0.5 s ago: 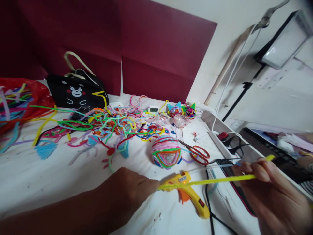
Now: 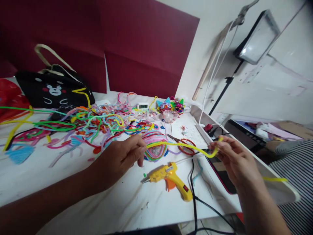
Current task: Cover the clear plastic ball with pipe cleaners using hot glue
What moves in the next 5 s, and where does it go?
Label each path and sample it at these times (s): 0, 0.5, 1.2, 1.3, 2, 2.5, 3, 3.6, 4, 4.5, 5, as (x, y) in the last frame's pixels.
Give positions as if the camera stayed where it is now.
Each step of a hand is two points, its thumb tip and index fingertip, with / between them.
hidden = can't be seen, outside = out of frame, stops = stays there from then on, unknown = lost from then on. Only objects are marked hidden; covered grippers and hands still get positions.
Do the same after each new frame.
yellow pipe cleaner: (185, 146) (176, 156) (168, 151) (167, 148) (162, 149) (162, 142) (163, 151) (162, 150) (160, 143) (161, 139) (175, 127)
left hand: (146, 149)/(142, 158) (159, 159)/(161, 160) (162, 150)/(158, 157) (160, 148)/(157, 153) (153, 149)/(150, 154) (143, 136)/(143, 131) (147, 147)/(147, 139) (148, 148)/(151, 137) (146, 143)/(150, 135) unknown
right hand: (217, 142)/(219, 138) (181, 150)/(179, 157) (175, 152)/(170, 153) (174, 151)/(170, 153) (168, 152)/(168, 153) (167, 142)/(169, 146) (167, 151)/(170, 155) (165, 150)/(169, 154) (162, 145)/(167, 147) (158, 141)/(164, 142) (169, 127)/(177, 130)

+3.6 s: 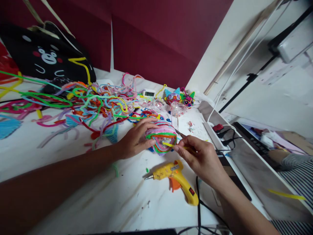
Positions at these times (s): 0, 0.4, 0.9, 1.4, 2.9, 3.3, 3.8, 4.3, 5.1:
yellow pipe cleaner: (171, 146) (170, 138) (172, 133) (194, 122) (173, 130) (170, 128) (167, 128) (177, 151) (193, 145)
left hand: (155, 142)/(160, 129) (153, 135)/(158, 126) unknown
right hand: (175, 147)/(179, 152) (173, 141)/(177, 144) (167, 135)/(174, 138) (187, 121)/(194, 126) (167, 131)/(168, 133) (165, 131)/(167, 132) (173, 129)/(172, 130) (179, 152)/(174, 151) (205, 148)/(201, 150)

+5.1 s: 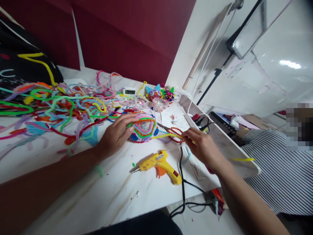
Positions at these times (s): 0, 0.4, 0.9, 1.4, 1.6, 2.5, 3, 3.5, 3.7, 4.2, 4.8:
plastic ball wrapped in colorful pipe cleaners: (143, 127) (143, 127) (143, 128) (143, 127) (143, 127) (138, 125) (135, 121) (139, 126) (141, 127) (140, 130) (140, 130)
yellow pipe cleaner: (174, 135) (171, 142) stops
yellow hot glue gun: (159, 164) (159, 164) (159, 163) (171, 148) (186, 128) (198, 107) (191, 113) (186, 121) (185, 125) (192, 120) (212, 113)
light purple pipe cleaner: (162, 139) (162, 139) (162, 139) (162, 139) (162, 139) (162, 139) (162, 139) (162, 139) (162, 139) (165, 135) (168, 130)
left hand: (132, 128)/(138, 121) (133, 128)/(138, 121) (133, 128)/(139, 120) (133, 128)/(139, 120) (133, 128)/(139, 120) (136, 135)/(129, 117) (134, 129)/(123, 115) (139, 140)/(131, 116) (139, 142)/(132, 116) (161, 141)/(167, 143) (165, 123)/(162, 128)
right hand: (183, 136)/(180, 139) (180, 149)/(177, 151) (165, 173)/(167, 169) (180, 160)/(180, 156) (193, 142)/(192, 136) (188, 117)/(192, 107) (183, 123)/(185, 121) (179, 129)/(182, 126) (178, 130)/(184, 124) (186, 123)/(192, 119) (207, 116)/(207, 114)

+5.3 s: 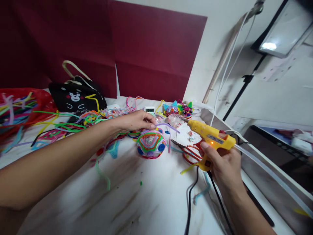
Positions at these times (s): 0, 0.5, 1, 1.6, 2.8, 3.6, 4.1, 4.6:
yellow hot glue gun: (210, 138) (198, 145) (191, 152) (196, 151) (185, 155) (163, 158) (165, 167) (168, 170)
light purple pipe cleaner: (165, 125) (165, 133) (156, 117) (163, 135) (149, 113) (145, 135) (145, 137) (147, 137)
left hand: (156, 129)/(153, 131) (156, 134)/(157, 135) (150, 123)/(149, 125) (158, 138)/(159, 138) (141, 121)/(138, 121) (146, 147)/(148, 135) (145, 148)/(148, 138) (146, 147)/(147, 138)
right hand: (202, 143)/(209, 137) (190, 149)/(195, 144) (183, 158)/(192, 148) (188, 157)/(201, 149) (179, 161)/(190, 152) (158, 163)/(157, 156) (162, 171)/(160, 166) (164, 173)/(162, 167)

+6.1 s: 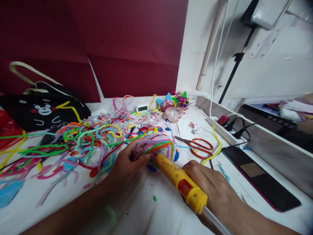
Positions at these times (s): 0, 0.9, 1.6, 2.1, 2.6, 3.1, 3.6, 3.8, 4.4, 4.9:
yellow hot glue gun: (180, 181) (182, 180) (181, 182) (184, 182) (185, 182) (183, 182) (186, 180) (184, 182) (181, 184) (187, 181)
right hand: (186, 185)/(182, 185) (188, 188)/(183, 185) (186, 186)/(182, 187) (186, 186)/(186, 187) (189, 186)/(187, 185) (186, 187)/(185, 190) (189, 187)/(188, 188) (187, 187)/(187, 189) (185, 189)/(184, 188) (190, 189)/(189, 187)

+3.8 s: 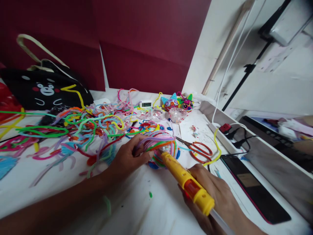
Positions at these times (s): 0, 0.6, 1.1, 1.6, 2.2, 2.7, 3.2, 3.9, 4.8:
yellow hot glue gun: (187, 181) (184, 183) (189, 181) (190, 180) (193, 178) (207, 173) (186, 188) (177, 194) (177, 194)
light purple pipe cleaner: (156, 139) (157, 139) (156, 139) (156, 139) (156, 138) (155, 138) (153, 137) (148, 141) (170, 146)
left hand: (153, 152)/(150, 144) (154, 152)/(151, 145) (153, 152)/(150, 145) (153, 152)/(150, 145) (152, 152)/(150, 144) (151, 150)/(148, 145) (150, 150)/(148, 142) (150, 152)/(149, 141) (147, 144)/(151, 139)
right hand: (187, 187)/(186, 189) (185, 188)/(184, 188) (190, 190)/(188, 187) (191, 189)/(190, 188) (193, 186)/(192, 186) (202, 181)/(201, 182) (179, 193)/(185, 204) (153, 147)/(150, 139) (191, 153)/(186, 154)

